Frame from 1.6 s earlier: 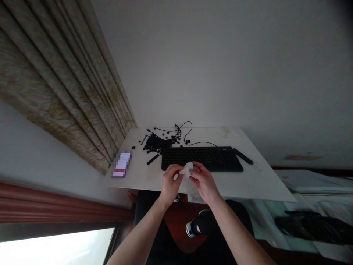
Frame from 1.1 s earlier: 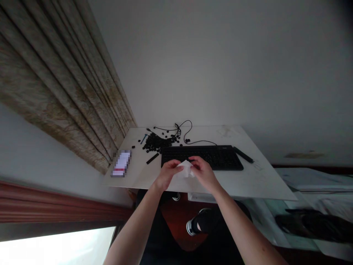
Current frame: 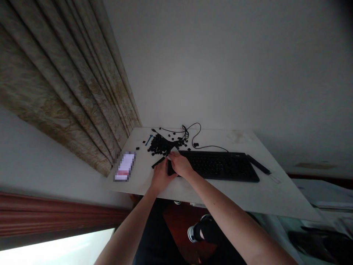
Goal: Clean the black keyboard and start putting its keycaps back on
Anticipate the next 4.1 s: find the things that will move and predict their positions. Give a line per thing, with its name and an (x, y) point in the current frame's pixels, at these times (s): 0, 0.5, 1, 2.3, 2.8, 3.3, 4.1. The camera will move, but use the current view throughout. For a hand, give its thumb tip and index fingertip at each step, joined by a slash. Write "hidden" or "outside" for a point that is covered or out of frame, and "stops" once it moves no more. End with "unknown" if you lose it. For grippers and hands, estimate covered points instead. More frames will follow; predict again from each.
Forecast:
white cleaning wipe: (174, 152) (171, 151) (174, 155) (172, 156) (204, 156) (173, 159) (171, 154)
right hand: (173, 161)/(167, 157) (173, 161)/(167, 156) (178, 162)/(171, 157) (177, 161)/(169, 156) (212, 160)/(202, 154) (174, 167)/(168, 164) (176, 157)/(170, 154)

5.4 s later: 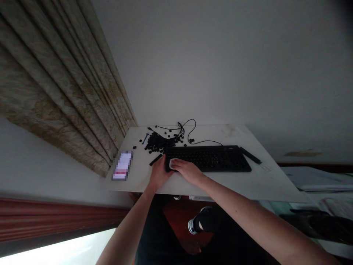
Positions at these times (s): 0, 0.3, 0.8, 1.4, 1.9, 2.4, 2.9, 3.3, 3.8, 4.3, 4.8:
white cleaning wipe: (173, 163) (169, 164) (167, 168) (168, 169) (168, 168) (170, 172) (174, 174) (194, 171) (178, 166) (181, 166) (181, 165)
left hand: (171, 172)/(166, 155) (170, 171)/(166, 155) (167, 172)/(166, 156) (170, 171)/(167, 156) (170, 172)/(167, 156) (170, 171)/(168, 157) (171, 171)/(169, 158) (172, 171)/(170, 158) (171, 171)/(171, 159) stops
right hand: (177, 170)/(169, 169) (174, 171)/(166, 169) (171, 176)/(165, 174) (173, 175)/(167, 173) (172, 174)/(165, 174) (173, 172)/(166, 172) (180, 173)/(170, 171) (198, 169)/(189, 169) (179, 172)/(176, 168) (183, 167)/(182, 171) (181, 165)/(183, 167)

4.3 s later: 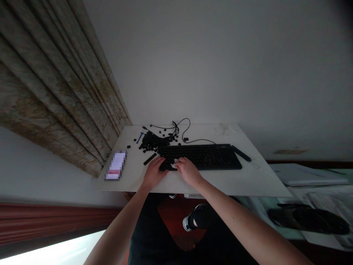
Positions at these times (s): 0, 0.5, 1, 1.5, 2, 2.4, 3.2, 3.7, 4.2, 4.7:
white cleaning wipe: (175, 164) (175, 164) (182, 163) (189, 163) (195, 163) (192, 161) (199, 164) (202, 165) stops
left hand: (166, 170)/(166, 160) (166, 170)/(166, 160) (166, 170)/(166, 162) (166, 170)/(166, 163) (166, 170)/(166, 162) (181, 171)/(184, 162) (182, 170)/(187, 166) stops
right hand: (176, 166)/(176, 170) (175, 164)/(176, 166) (184, 163)/(185, 166) (191, 163)/(192, 166) (196, 163)/(196, 165) (196, 163)/(191, 161) (206, 171)/(198, 169) (209, 172)/(200, 168) stops

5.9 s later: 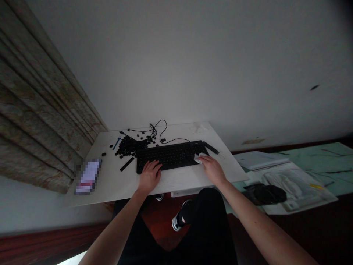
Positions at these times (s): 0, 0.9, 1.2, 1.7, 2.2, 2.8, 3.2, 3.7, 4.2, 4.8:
white cleaning wipe: (199, 158) (141, 154) (147, 152) (168, 149) (155, 151) (140, 154) (166, 151) (151, 155) (149, 155) (159, 159)
long black spacebar keycap: (127, 163) (127, 163) (127, 163) (127, 163) (127, 163) (127, 163) (120, 159) stops
left hand: (159, 171)/(163, 165) (137, 165)/(141, 159) (138, 165)/(141, 159) (139, 165)/(141, 159) (136, 163)/(137, 156) (135, 164)/(139, 158) (134, 166)/(138, 156) (135, 162)/(138, 156) (137, 165)/(142, 157) (138, 163)/(141, 157)
right hand: (204, 164)/(195, 160) (145, 157)/(139, 156) (150, 155)/(146, 155) (174, 151)/(167, 151) (160, 158)/(153, 156) (142, 159)/(138, 159) (171, 154)/(165, 153) (156, 160)/(150, 159) (152, 160)/(145, 160) (160, 160)/(157, 155)

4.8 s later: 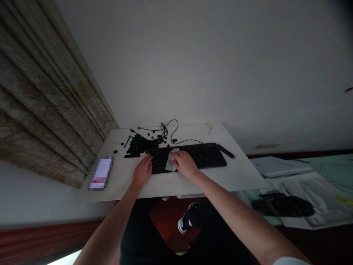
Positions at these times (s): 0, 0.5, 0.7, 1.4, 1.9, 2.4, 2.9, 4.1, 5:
white cleaning wipe: (172, 160) (156, 160) (163, 157) (162, 155) (181, 152) (161, 151) (189, 153) (162, 159) (155, 157)
left hand: (150, 163)/(153, 157) (150, 164)/(154, 157) (150, 164)/(154, 158) (151, 164)/(154, 157) (150, 164)/(153, 158) (149, 163)/(152, 156) (150, 162)/(152, 156) (158, 168)/(156, 157) (155, 168)/(155, 157)
right hand: (173, 162)/(170, 156) (158, 162)/(152, 159) (167, 162)/(162, 160) (166, 158)/(159, 153) (186, 157)/(179, 153) (166, 155)/(160, 150) (193, 154)/(186, 150) (167, 161)/(160, 157) (156, 165)/(154, 164)

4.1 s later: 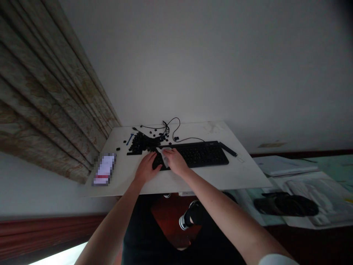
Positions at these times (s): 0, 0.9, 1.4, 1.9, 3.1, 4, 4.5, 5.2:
white cleaning wipe: (164, 156) (157, 154) (170, 155) (177, 153) (181, 152) (199, 154) (199, 156) (159, 158)
right hand: (168, 158)/(162, 155) (158, 162)/(155, 161) (174, 157)/(169, 156) (184, 157)/(177, 156) (187, 158)/(179, 152) (205, 161)/(195, 154) (205, 160)/(196, 154) (163, 163)/(158, 162)

